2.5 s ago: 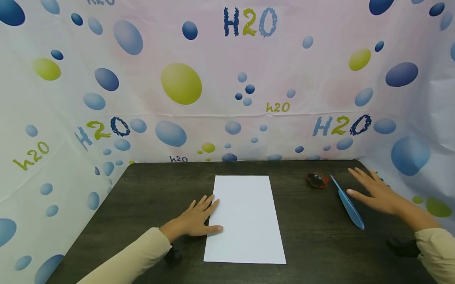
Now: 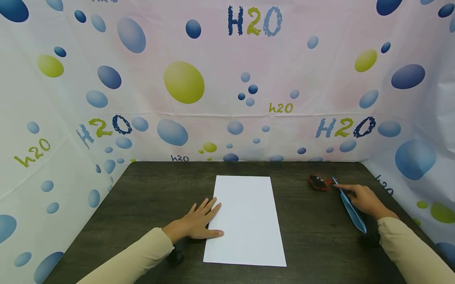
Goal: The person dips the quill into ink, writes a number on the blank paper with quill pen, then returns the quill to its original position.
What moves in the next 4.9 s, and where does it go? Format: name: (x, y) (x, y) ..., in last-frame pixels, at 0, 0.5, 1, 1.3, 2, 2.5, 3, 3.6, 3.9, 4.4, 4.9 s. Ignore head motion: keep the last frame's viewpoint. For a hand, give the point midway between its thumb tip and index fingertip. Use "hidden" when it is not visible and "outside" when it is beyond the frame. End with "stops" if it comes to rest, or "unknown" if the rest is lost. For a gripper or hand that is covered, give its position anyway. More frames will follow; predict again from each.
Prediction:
blue feather quill pen: (350, 207) (346, 209) (337, 207) (337, 195) (362, 180) (361, 184) (357, 178) (349, 178) stops
right hand: (343, 191) (342, 193) (339, 194) (340, 187) (339, 179) (335, 180) (330, 181) (326, 181) stops

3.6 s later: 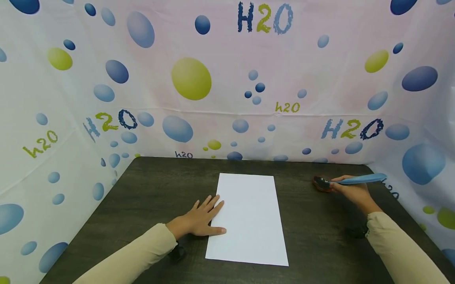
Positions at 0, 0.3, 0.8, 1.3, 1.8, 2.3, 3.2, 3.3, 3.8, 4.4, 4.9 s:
blue feather quill pen: (355, 180) (355, 179) (353, 179) (353, 178) (353, 178) (353, 178) (353, 179) (352, 178) (351, 178) (348, 180) (327, 181)
right hand: (331, 183) (330, 184) (329, 184) (330, 184) (329, 184) (330, 185) (330, 186) (330, 186) (329, 186) (320, 180) (299, 181)

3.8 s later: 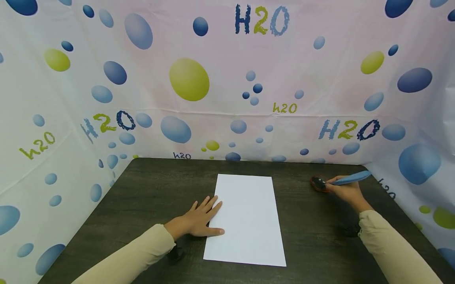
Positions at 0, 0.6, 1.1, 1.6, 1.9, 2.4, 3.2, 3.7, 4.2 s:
blue feather quill pen: (348, 178) (344, 180) (324, 182) (303, 184) (291, 186) (276, 187) (274, 186) stops
right hand: (326, 186) (317, 180) (296, 182) (276, 185) (267, 188) (255, 191) stops

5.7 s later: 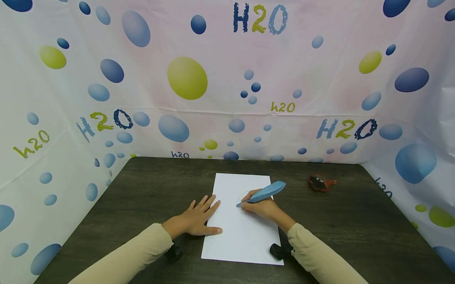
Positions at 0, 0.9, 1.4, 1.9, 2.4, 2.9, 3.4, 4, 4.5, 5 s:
blue feather quill pen: (262, 194) (268, 197) (274, 197) (279, 196) (283, 195) (281, 192) (276, 191) (267, 192) (263, 194) (263, 195)
right hand: (241, 205) (247, 213) (252, 214) (258, 211) (261, 206) (259, 202) (254, 199) (245, 202) (241, 205) (241, 206)

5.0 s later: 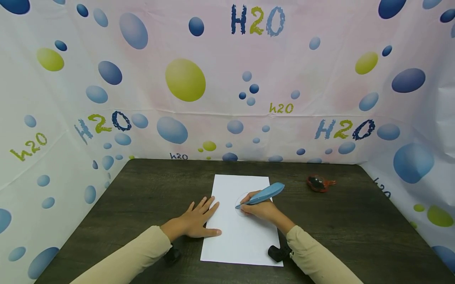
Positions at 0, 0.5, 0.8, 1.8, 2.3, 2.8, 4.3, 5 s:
blue feather quill pen: (262, 196) (266, 192) (274, 188) (315, 181) (339, 181) (348, 195) (344, 205) (342, 206)
right hand: (240, 207) (241, 201) (248, 195) (287, 182) (310, 182) (326, 184) (338, 184) (337, 187)

